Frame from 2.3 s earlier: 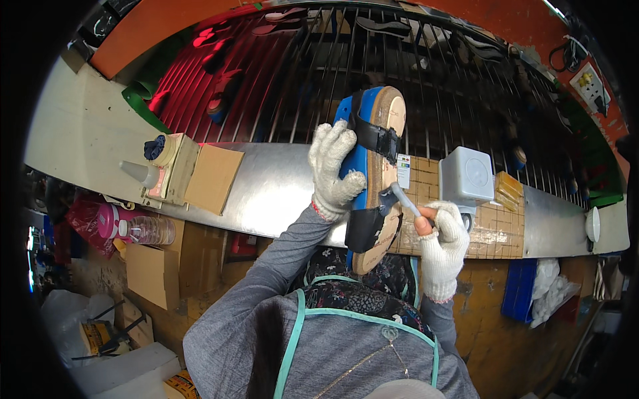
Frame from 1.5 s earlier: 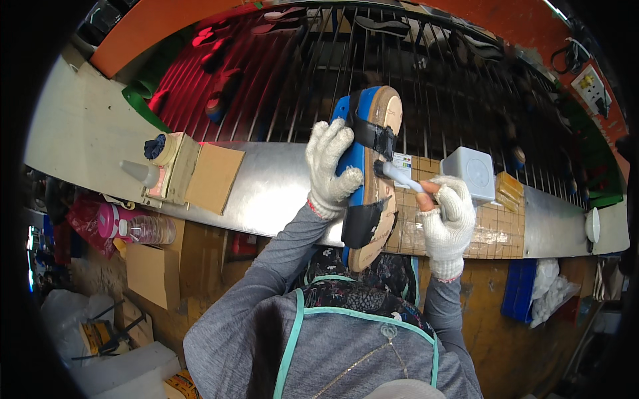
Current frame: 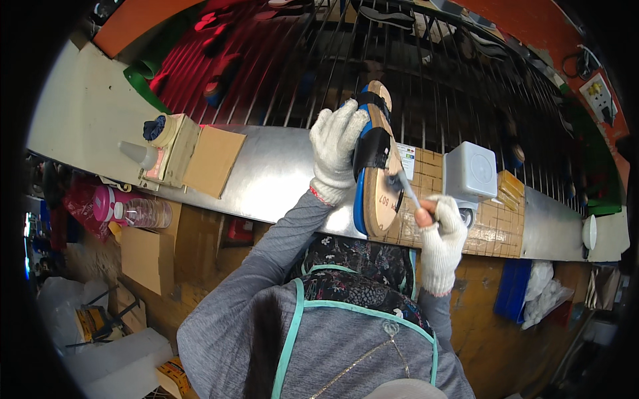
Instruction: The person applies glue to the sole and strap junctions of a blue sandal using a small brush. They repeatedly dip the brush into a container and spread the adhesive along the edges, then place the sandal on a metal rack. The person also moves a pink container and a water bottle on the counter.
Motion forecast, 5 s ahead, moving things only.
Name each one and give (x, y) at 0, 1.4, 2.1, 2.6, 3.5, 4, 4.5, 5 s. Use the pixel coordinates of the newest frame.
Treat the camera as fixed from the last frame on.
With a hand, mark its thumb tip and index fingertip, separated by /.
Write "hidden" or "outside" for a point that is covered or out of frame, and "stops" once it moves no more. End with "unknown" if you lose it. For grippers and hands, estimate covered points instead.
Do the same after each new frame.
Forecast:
blue sandal with black straps on a last: (377, 165) (375, 154) (377, 153) (393, 150) (392, 195) (384, 190) (349, 173) (375, 188)
small white glue brush: (408, 190) (409, 192) (411, 174) (421, 172) (424, 157) (453, 209) (466, 226) (460, 208)
left hand: (367, 136)/(364, 113) (366, 138)/(367, 107) (369, 138)/(372, 107) (385, 159)/(383, 107) (373, 242)/(399, 210) (365, 169)/(398, 167) (345, 162)/(365, 162) (351, 156)/(380, 165)
right hand: (416, 210)/(417, 205) (415, 213)/(418, 206) (418, 195)/(425, 187) (425, 192)/(433, 182) (430, 169)/(436, 159) (461, 224)/(464, 219) (473, 247)/(477, 244) (466, 228)/(472, 225)

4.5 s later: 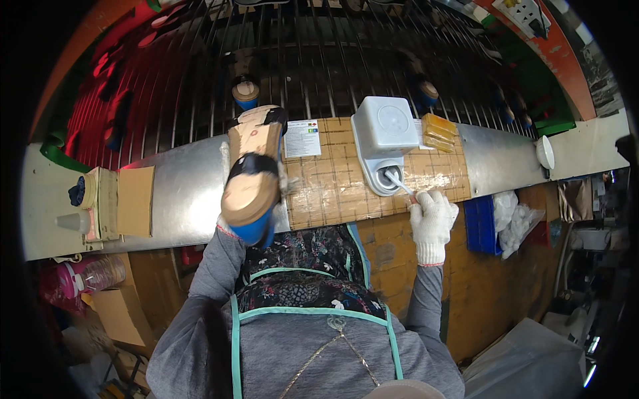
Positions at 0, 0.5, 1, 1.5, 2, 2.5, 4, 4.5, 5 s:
blue sandal with black straps on a last: (254, 170) (284, 177) (289, 183) (284, 182) (295, 178) (294, 177) (289, 162) (282, 163) (271, 161)
small white glue brush: (399, 184) (383, 168) (315, 140) (313, 114) (329, 147) (325, 142) (326, 192) (327, 178) (321, 186)
left hand: (245, 161)/(268, 152) (248, 153)/(284, 150) (274, 171)/(283, 153) (275, 173)/(281, 154) (277, 154)/(292, 146) (273, 145)/(291, 144) (280, 133)/(279, 129) (270, 140)/(271, 132) (265, 138)/(261, 133)
right hand: (413, 202)/(417, 199) (395, 187)/(401, 182) (333, 160)/(338, 148) (332, 131)/(339, 121) (347, 154)/(352, 142) (345, 158)/(351, 150) (351, 199)/(354, 189) (342, 189)/(344, 183) (346, 198)/(350, 189)

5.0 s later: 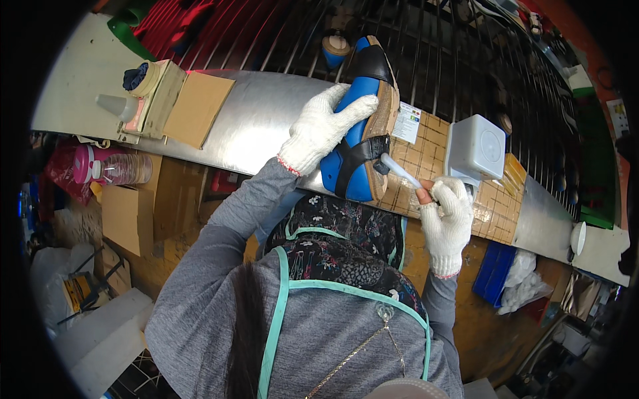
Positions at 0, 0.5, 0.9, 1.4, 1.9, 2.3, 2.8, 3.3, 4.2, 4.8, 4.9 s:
blue sandal with black straps on a last: (361, 125) (365, 125) (373, 140) (355, 178) (367, 193) (364, 122) (365, 133) (365, 134) (364, 128) (255, 36) (254, 25)
small white glue brush: (400, 171) (403, 172) (408, 172) (384, 164) (393, 184) (386, 191) (394, 163) (394, 178) (421, 87) (357, 45) (335, 36)
left hand: (369, 101)/(361, 94) (373, 95)/(361, 91) (378, 95)/(388, 113) (350, 159)/(395, 182) (370, 156)/(398, 171) (355, 91)/(369, 92) (371, 117)/(363, 100) (372, 114)/(371, 106) (344, 93)/(369, 101) (247, 35)/(262, 34) (240, 28)/(257, 27)
right hand: (418, 193)/(426, 187) (419, 189)/(427, 180) (422, 189)/(429, 177) (405, 168)/(407, 154) (418, 178)/(417, 165) (400, 204)/(406, 195) (411, 182)/(419, 175) (410, 188)/(414, 179) (435, 115)/(440, 112) (347, 56)/(352, 66) (321, 48)/(338, 53)

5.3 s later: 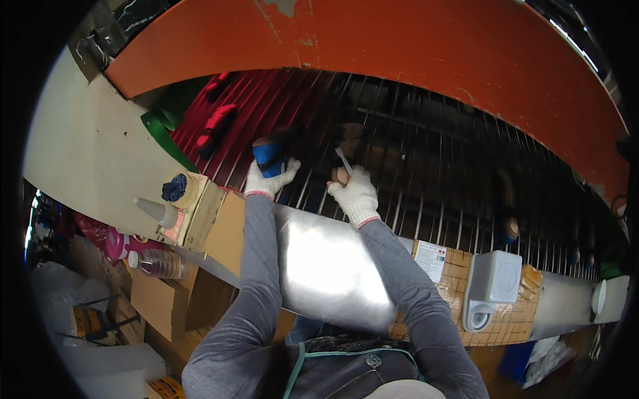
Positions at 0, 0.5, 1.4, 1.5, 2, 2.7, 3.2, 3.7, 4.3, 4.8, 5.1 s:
blue sandal with black straps on a last: (272, 152) (284, 121) hidden hidden hidden hidden hidden hidden hidden hidden hidden
blue sandal with black straps on a last: (344, 162) (357, 163) (379, 305) (364, 304) (331, 273) (362, 259) (356, 265) (365, 276) (371, 256) stops
small white glue brush: (344, 162) (357, 151) (493, 334) (492, 332) (516, 326) (525, 329) (488, 325) (482, 320) (492, 332) stops
left hand: (262, 154)/(274, 150) (289, 123)/(283, 115) (370, 338)/(391, 278) (355, 337)/(364, 263) (352, 312)/(329, 236) (351, 267)/(368, 252) (359, 261)/(349, 253) (378, 269)/(367, 238) (524, 289)/(521, 255) (537, 298)/(532, 279) (563, 279)/(560, 266)
right hand: (328, 184)/(353, 174) (342, 175)/(361, 165) (486, 341)/(479, 342) (493, 345)/(490, 349) (510, 337)/(500, 336) (522, 335)/(514, 331) (489, 341)/(492, 339) (479, 336)/(483, 332) (565, 347)/(563, 338) (585, 277)/(579, 273) (585, 260)/(580, 260)

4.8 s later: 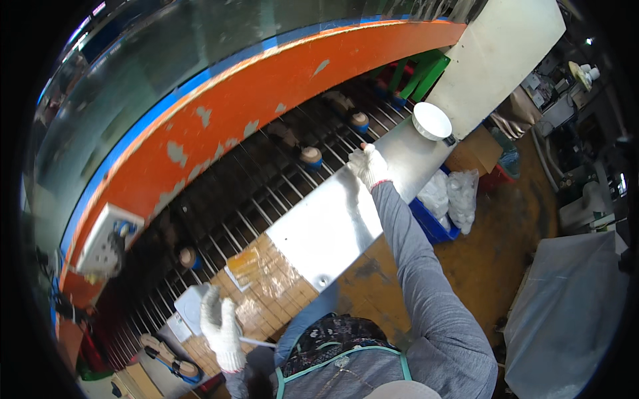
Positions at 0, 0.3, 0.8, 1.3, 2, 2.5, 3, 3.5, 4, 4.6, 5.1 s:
taped cardboard work mat: (240, 304) (240, 304) (240, 304) (240, 304) (240, 304) (240, 304) (240, 304) (240, 304) (255, 287) (273, 265) (281, 251)
white plastic glue dispenser: (195, 306) (195, 306) (195, 306) (195, 306) (195, 306) (195, 306) (195, 306) (195, 306) (217, 288) (246, 260) (261, 249)
yellow rubber block: (246, 265) (246, 265) (246, 265) (246, 265) (246, 265) (246, 265) (246, 265) (246, 265) (258, 244) (291, 223) (299, 218)
left hand: (227, 301)/(214, 289) (244, 253)/(235, 243) (282, 216)/(269, 212) (323, 189)/(310, 187) (344, 173)/(327, 181) (306, 309)/(289, 311) (230, 385)/(224, 388) (196, 324)/(185, 328) (198, 310)/(194, 323) (224, 297)/(211, 302) (218, 303)/(209, 298)
right hand: (366, 145)/(360, 145) (365, 121)/(364, 124) (323, 87)/(316, 88) (399, 66)/(402, 68) (379, 63)/(377, 67) (335, 126)/(326, 125) (270, 302)/(264, 300) (301, 275)/(307, 255) (322, 258)/(333, 246) (354, 227)/(362, 219) (368, 212)/(373, 205)

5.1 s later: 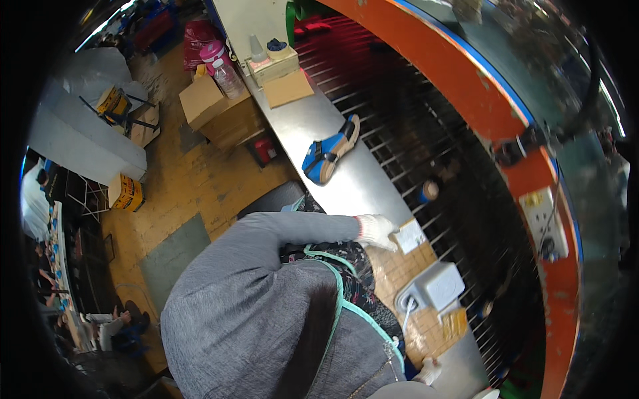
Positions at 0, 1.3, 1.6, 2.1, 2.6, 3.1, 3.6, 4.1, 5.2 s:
clear plastic water bottle: (227, 79) (227, 79) (231, 81) (235, 68) (295, 69) (292, 67) stops
pink jug with lid and handle: (214, 56) (214, 56) (214, 56) (214, 56) (214, 56) (211, 53) (221, 61) (216, 56) (253, 75)
taped cardboard work mat: (419, 294) (389, 269) stops
white plastic glue dispenser: (434, 287) (423, 281) stops
plain brown cardboard piece: (288, 88) (335, 123) (337, 123) (335, 125) (331, 131) stops
left hand: (395, 241)/(392, 224) (248, 74)/(235, 72) (233, 64)/(226, 63) (234, 52)/(232, 43) (303, 55)/(296, 48) (218, 52)/(202, 54) (196, 63)/(202, 64) (195, 25)/(201, 25) (233, 33)/(247, 32)
right hand: (425, 357)/(430, 361) (316, 121)/(322, 115) (311, 123)/(318, 118) (303, 119)/(312, 108) (307, 139)/(319, 124) (329, 163)/(348, 157) (343, 189)/(364, 181) (343, 213)/(363, 204) (279, 80)/(313, 56)

